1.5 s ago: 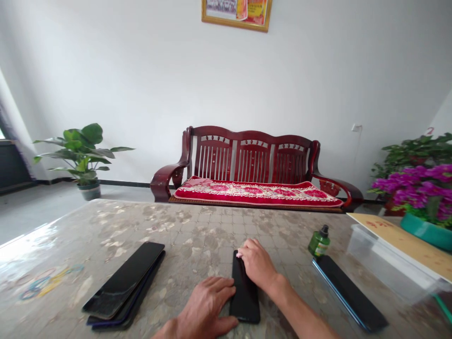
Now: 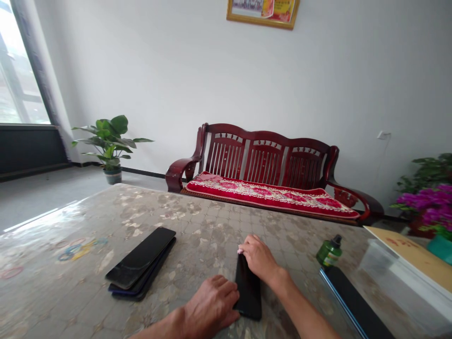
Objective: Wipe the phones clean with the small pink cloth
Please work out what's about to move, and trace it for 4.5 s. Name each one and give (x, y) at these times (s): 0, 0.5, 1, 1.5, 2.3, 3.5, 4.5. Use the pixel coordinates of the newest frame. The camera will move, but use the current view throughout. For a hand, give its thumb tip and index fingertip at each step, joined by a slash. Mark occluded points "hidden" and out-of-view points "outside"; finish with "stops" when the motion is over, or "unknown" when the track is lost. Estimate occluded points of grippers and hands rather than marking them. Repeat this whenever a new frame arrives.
small pink cloth: (240, 250) (247, 257) (249, 292) (240, 288) (246, 258) (254, 252) (259, 251)
left hand: (239, 313)/(236, 306) (241, 312)/(237, 305) (243, 311)/(237, 305) (241, 310)/(233, 307) (224, 293)/(245, 285) (227, 272)/(254, 264) (225, 291)/(238, 268)
right hand: (244, 249)/(240, 257) (252, 258)/(246, 266) (252, 288)/(251, 301) (244, 286)/(240, 296) (247, 254)/(242, 256) (255, 250)/(250, 252) (260, 249)/(254, 246)

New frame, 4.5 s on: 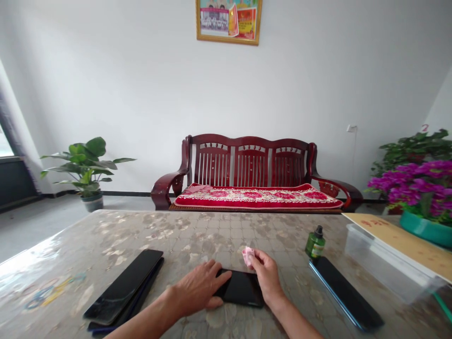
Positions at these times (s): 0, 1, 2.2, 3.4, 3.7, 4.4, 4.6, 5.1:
dark blue smartphone: (239, 287) (235, 265) (228, 267) (233, 264) (233, 266) (238, 287) (241, 290) (242, 292)
small pink cloth: (248, 256) (255, 246) (244, 253) (255, 254) (254, 250) (249, 255) (247, 256) (243, 261)
left hand: (219, 304)/(229, 277) (226, 274)/(226, 272) (224, 273)/(224, 273) (223, 271)/(223, 272) (227, 279)/(231, 257) (232, 332)/(238, 273) (241, 335)/(240, 278) outside/(240, 291)
right hand: (248, 253)/(244, 252) (258, 249)/(253, 244) (249, 255)/(240, 250) (256, 252)/(252, 254) (253, 247)/(250, 252) (252, 255)/(246, 256) (253, 255)/(245, 258) (246, 261)/(240, 261)

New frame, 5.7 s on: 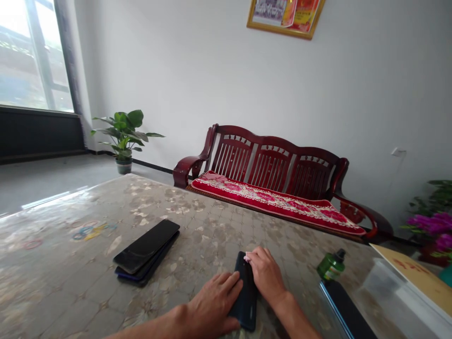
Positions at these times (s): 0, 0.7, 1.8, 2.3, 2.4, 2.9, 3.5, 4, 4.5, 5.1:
small pink cloth: (247, 257) (240, 257) (245, 256) (250, 279) (249, 275) (245, 276) (247, 266) (244, 265) (246, 270) (235, 273)
left hand: (240, 330)/(246, 288) (242, 331)/(245, 290) (241, 330)/(243, 296) (240, 329)/(243, 296) (241, 329)/(244, 296) (241, 327)/(245, 295) (240, 327)/(244, 295) (240, 328)/(244, 293) (242, 327)/(243, 296) (243, 330)/(244, 300)
right hand: (253, 257)/(245, 261) (243, 257)/(236, 261) (247, 253)/(243, 259) (255, 282)/(246, 286) (254, 276)/(247, 280) (251, 273)/(245, 280) (253, 267)/(245, 273) (247, 267)/(241, 275) (251, 270)/(242, 276) (239, 275)/(231, 281)

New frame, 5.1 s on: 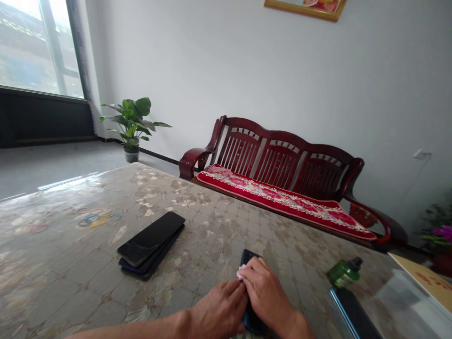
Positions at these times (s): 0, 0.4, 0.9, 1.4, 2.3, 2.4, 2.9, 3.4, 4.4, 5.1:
small pink cloth: (241, 273) (257, 259) (256, 259) (243, 255) (251, 267) (246, 266) (242, 267) (245, 265) (258, 267) (245, 276)
left hand: (248, 334)/(250, 302) (247, 332)/(248, 297) (245, 331)/(249, 298) (247, 334)/(249, 298) (246, 330)/(248, 298) (246, 329)/(247, 299) (248, 327)/(248, 300) stops
right hand: (245, 275)/(236, 282) (262, 260)/(253, 262) (261, 260)/(253, 264) (249, 256)/(241, 260) (258, 269)/(249, 275) (254, 267)/(243, 272) (249, 266)/(241, 274) (252, 265)/(243, 270) (261, 267)/(254, 271) (251, 276)/(243, 285)

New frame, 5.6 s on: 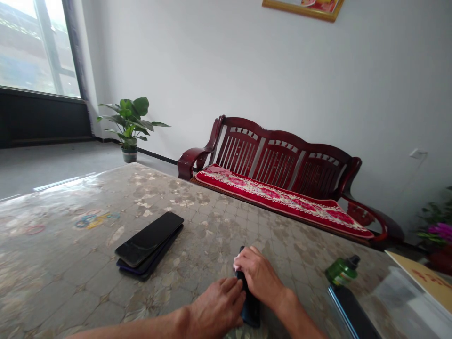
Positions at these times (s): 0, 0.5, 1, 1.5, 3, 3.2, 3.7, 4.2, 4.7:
dark blue smartphone: (248, 286) (248, 287) (248, 286) (247, 281) (244, 277) (246, 271) (247, 281) (246, 289) (248, 288)
small pink cloth: (237, 263) (242, 275) (250, 269) (249, 290) (258, 273) (258, 271) (260, 266) (253, 263) (254, 269)
left hand: (246, 324)/(245, 300) (244, 324)/(241, 307) (243, 323)/(240, 307) (241, 317)/(240, 310) (226, 274)/(245, 255) (231, 280)/(235, 254) (230, 316)/(240, 275) (240, 324)/(238, 300) (239, 320)/(235, 305)
right hand: (242, 264)/(235, 273) (248, 276)/(239, 284) (255, 270)/(247, 276) (255, 291)/(246, 298) (265, 274)/(254, 275) (264, 272)/(255, 274) (264, 269)/(256, 265) (258, 267)/(249, 265) (261, 273)/(251, 275)

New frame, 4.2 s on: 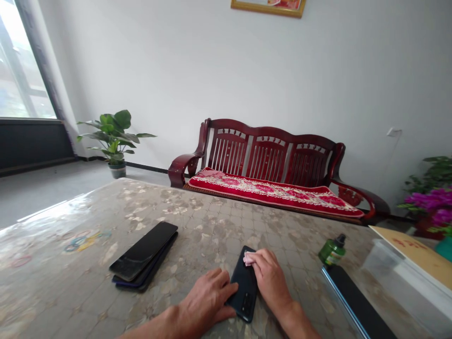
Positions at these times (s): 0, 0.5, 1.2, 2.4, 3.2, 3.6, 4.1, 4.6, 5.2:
dark blue smartphone: (244, 283) (246, 282) (245, 280) (243, 277) (244, 275) (245, 276) (244, 275) stops
small pink cloth: (249, 258) (250, 263) (243, 264) (235, 267) (238, 242) (246, 262) (246, 256) (244, 247) (239, 242)
left hand: (240, 316)/(237, 295) (239, 313)/(235, 300) (237, 308)/(234, 302) (240, 302)/(235, 309) (240, 305)/(237, 306) (238, 305)/(236, 306) (240, 301)/(237, 303) (239, 300)/(237, 302) (239, 297)/(235, 298)
right hand: (254, 261)/(245, 260) (257, 265)/(247, 270) (250, 264)/(242, 269) (242, 268)/(235, 273) (242, 239)/(239, 246) (250, 262)/(243, 267) (251, 254)/(245, 260) (249, 246)/(244, 252) (242, 241)/(239, 247)

